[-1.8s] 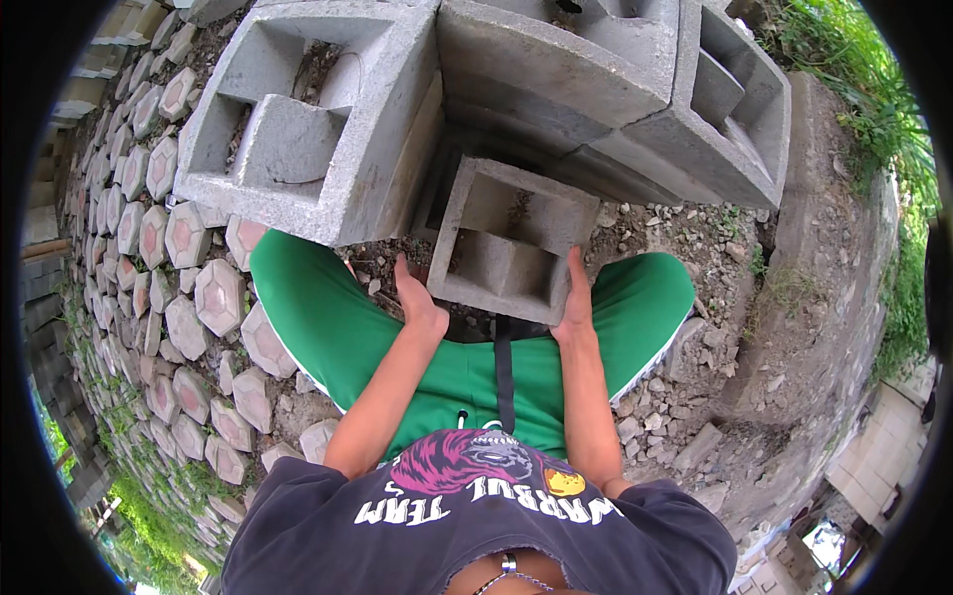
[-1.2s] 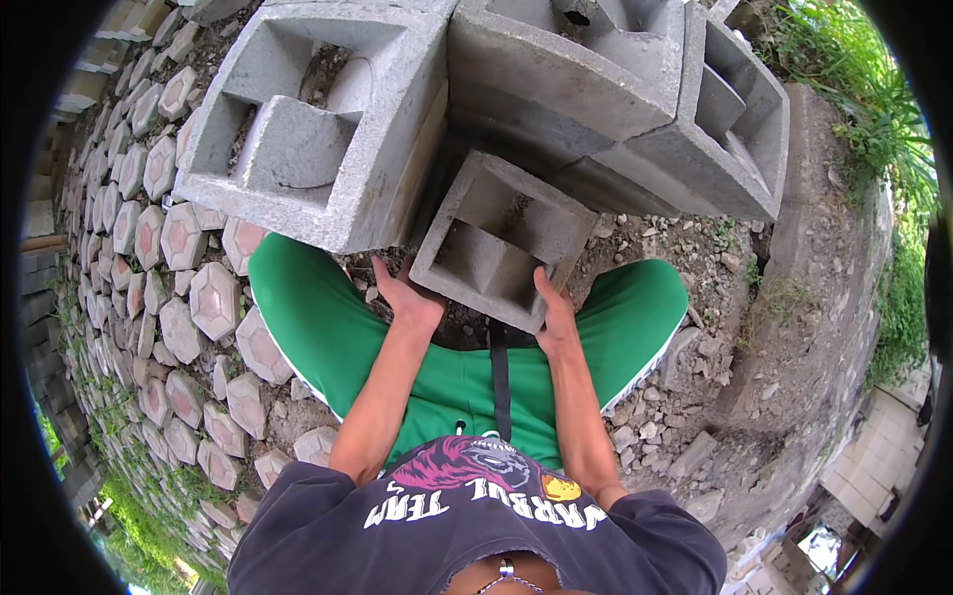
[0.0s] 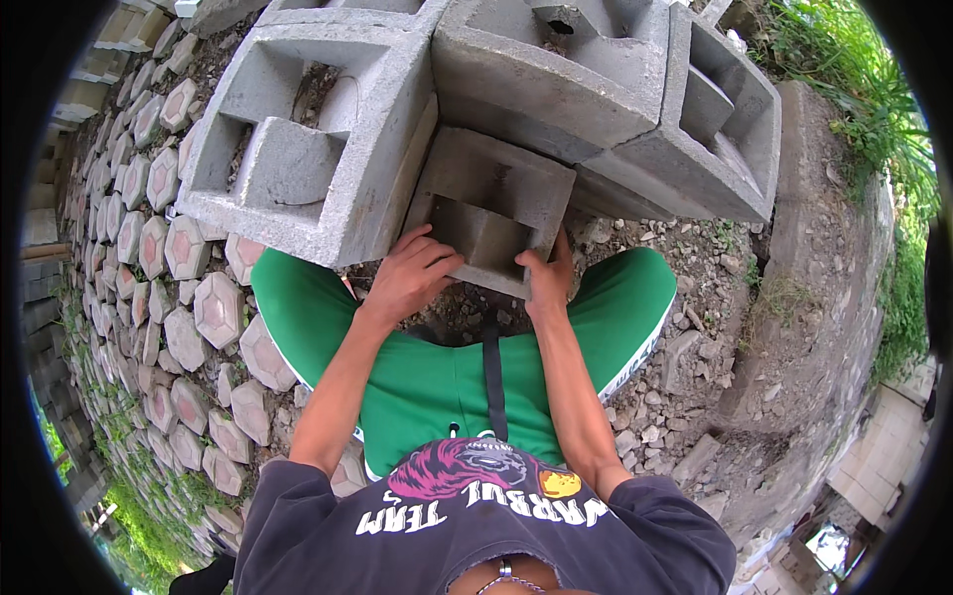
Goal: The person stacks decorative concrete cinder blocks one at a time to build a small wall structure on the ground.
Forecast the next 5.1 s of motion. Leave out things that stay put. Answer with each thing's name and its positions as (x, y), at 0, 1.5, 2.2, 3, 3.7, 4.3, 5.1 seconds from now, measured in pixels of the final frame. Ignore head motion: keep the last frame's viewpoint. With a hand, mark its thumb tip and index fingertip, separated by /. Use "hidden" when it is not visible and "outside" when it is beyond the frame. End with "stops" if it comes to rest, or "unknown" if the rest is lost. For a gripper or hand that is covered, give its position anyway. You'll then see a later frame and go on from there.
left hand: (446, 289)/(462, 266) (499, 267)/(482, 235) unknown
right hand: (522, 258)/(547, 219) (567, 232)/(563, 227) unknown

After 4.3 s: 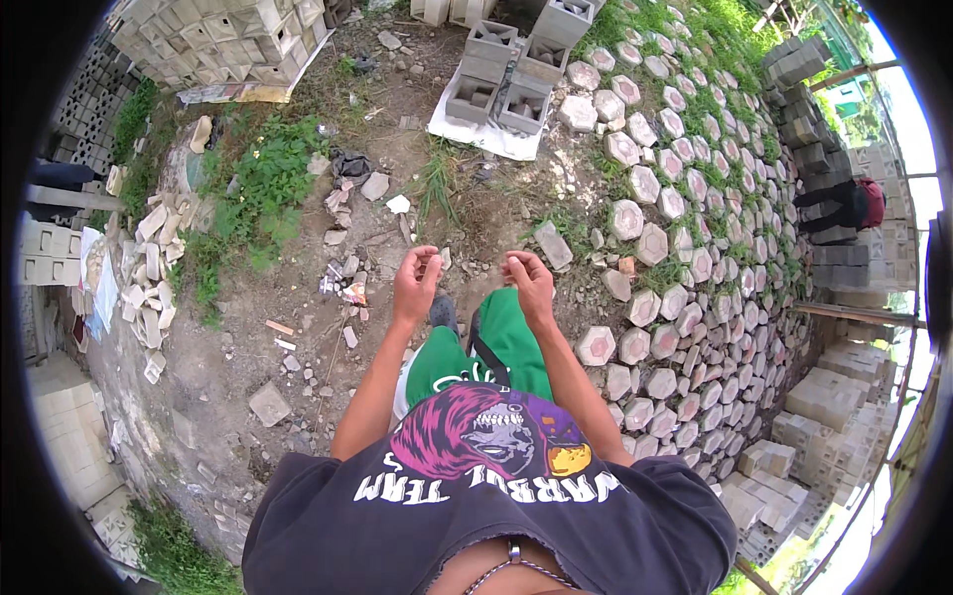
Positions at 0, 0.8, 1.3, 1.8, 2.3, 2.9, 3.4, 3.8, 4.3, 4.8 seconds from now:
gray decorative concrete block: (472, 98) (472, 98) (472, 98) (472, 98) (473, 111) (472, 108) (473, 71) (472, 34) (451, 30) (439, 66)
left hand: (437, 259)/(436, 253) (498, 82)/(494, 84) (482, 81)/(479, 84) (462, 94)/(452, 84) (457, 108)/(447, 105) (455, 108)/(450, 103) (447, 76)/(442, 73) (443, 39)/(420, 36) (433, 44)/(402, 50) (458, 83)/(414, 112)
right hand: (513, 259)/(508, 254) (563, 95)/(559, 97) (527, 75)/(525, 80) (488, 101)/(497, 105) (487, 103)/(495, 109) (490, 103)/(490, 106) (495, 59)/(499, 60) (501, 17)/(504, 20) (474, 7)/(465, 11) (440, 33)/(422, 44)

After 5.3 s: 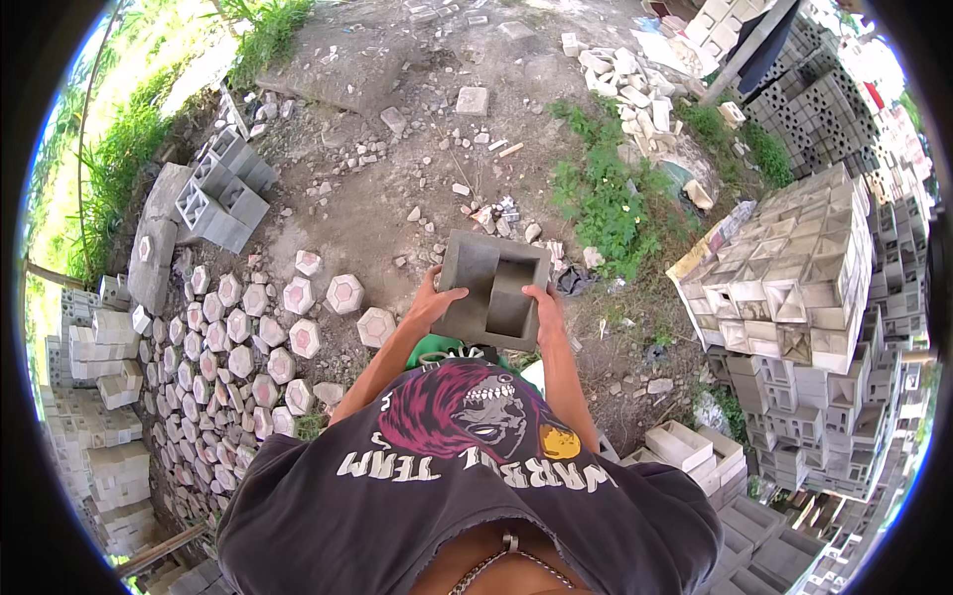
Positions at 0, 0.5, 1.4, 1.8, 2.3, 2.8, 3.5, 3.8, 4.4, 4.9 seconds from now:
gray decorative concrete block: (491, 290) (428, 234) (352, 152) (308, 136) (254, 137) (232, 129) (214, 129) (204, 137) (209, 162) (223, 178)
left hand: (462, 294)/(443, 268) (405, 252)/(388, 234) (348, 183)/(331, 186) (306, 161)/(295, 168) (254, 160)/(245, 168) (239, 155)/(230, 164) (223, 154)/(219, 164) (213, 160)/(210, 166) (219, 183)/(216, 190) (232, 199)/(230, 202)
right hand: (527, 290)/(532, 278) (466, 223)/(475, 213) (382, 146)/(390, 145) (338, 129)/(350, 126) (283, 131)/(296, 130) (255, 125)/(263, 127) (235, 126)/(247, 125) (226, 132)/(240, 130) (231, 159)/(242, 158) (242, 175)/(249, 175)

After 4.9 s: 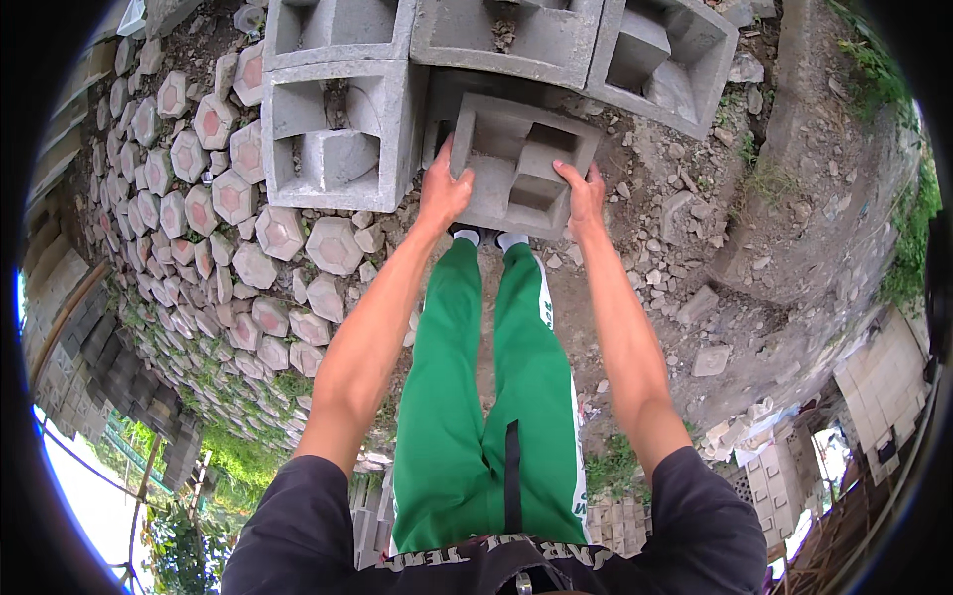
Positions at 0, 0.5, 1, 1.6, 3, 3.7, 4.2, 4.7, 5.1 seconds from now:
gray decorative concrete block: (520, 165) (514, 141) (516, 143) (504, 144) (481, 139) (483, 133) (491, 147) stops
left hand: (468, 174)/(456, 137) (464, 149)/(452, 129) (436, 203)/(418, 200) (432, 181)/(455, 155) unknown
right hand: (558, 164)/(567, 150) (550, 136)/(561, 123) (583, 139)/(564, 135) (571, 123)/(550, 120) (510, 169)/(528, 137) (510, 165)/(525, 142) (542, 266)/(549, 234) (717, 383)/(723, 328) (682, 474)/(695, 438)

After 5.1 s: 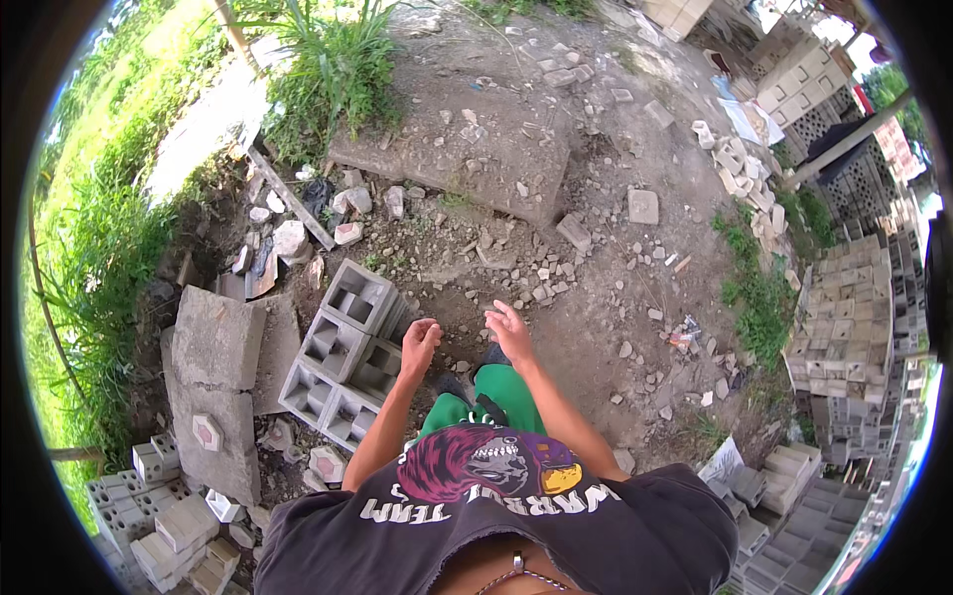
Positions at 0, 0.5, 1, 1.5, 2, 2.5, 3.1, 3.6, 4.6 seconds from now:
left hand: (438, 326)/(437, 322) (620, 339)/(619, 332) (693, 400)/(693, 396) (723, 441)/(722, 439) (750, 472)/(748, 470) (762, 500)/(759, 497) (763, 509)/(758, 506) (739, 503)/(736, 497) (716, 489)/(716, 485)
right hand: (490, 318)/(496, 303) (644, 367)/(651, 362) (690, 436)/(692, 438) (708, 476)/(705, 481) (733, 495)/(726, 500) (745, 520)/(737, 523) (747, 528)/(738, 529) (724, 519)/(717, 521) (708, 510)/(701, 512)

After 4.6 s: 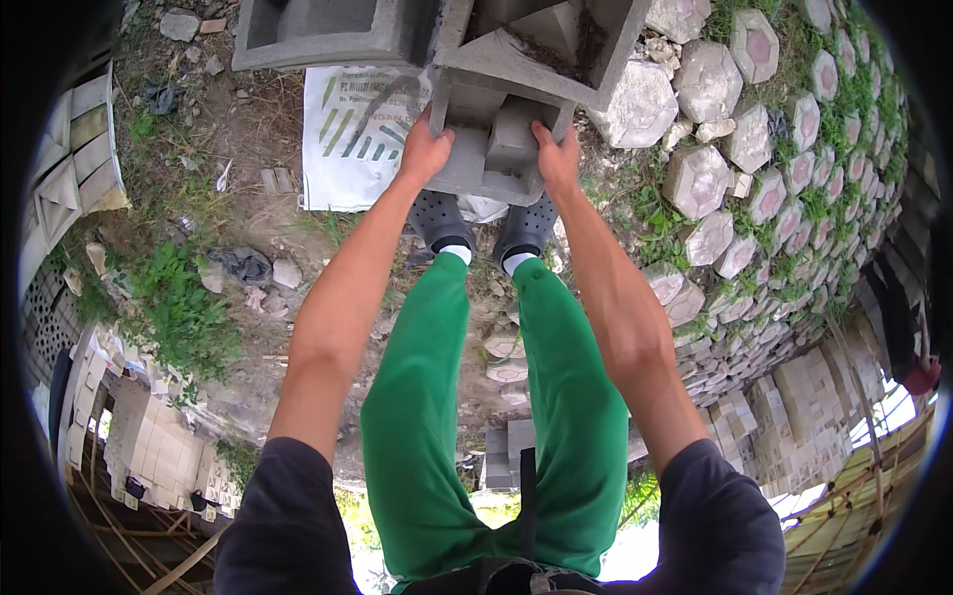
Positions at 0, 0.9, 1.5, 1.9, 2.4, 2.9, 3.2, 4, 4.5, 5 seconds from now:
gray decorative concrete block: (493, 137) (547, 513) outside outside outside (284, 573) (323, 564) (354, 559) (409, 549) (434, 537)
left hand: (451, 130)/(438, 100) (435, 543)/(392, 461) outside outside outside/(250, 586) (307, 591)/(302, 553) (350, 584)/(354, 557) (384, 578)/(389, 559) (428, 570)/(444, 548) (452, 552)/(464, 533)
right hand: (540, 121)/(552, 113) (641, 543)/(694, 464) outside unknown

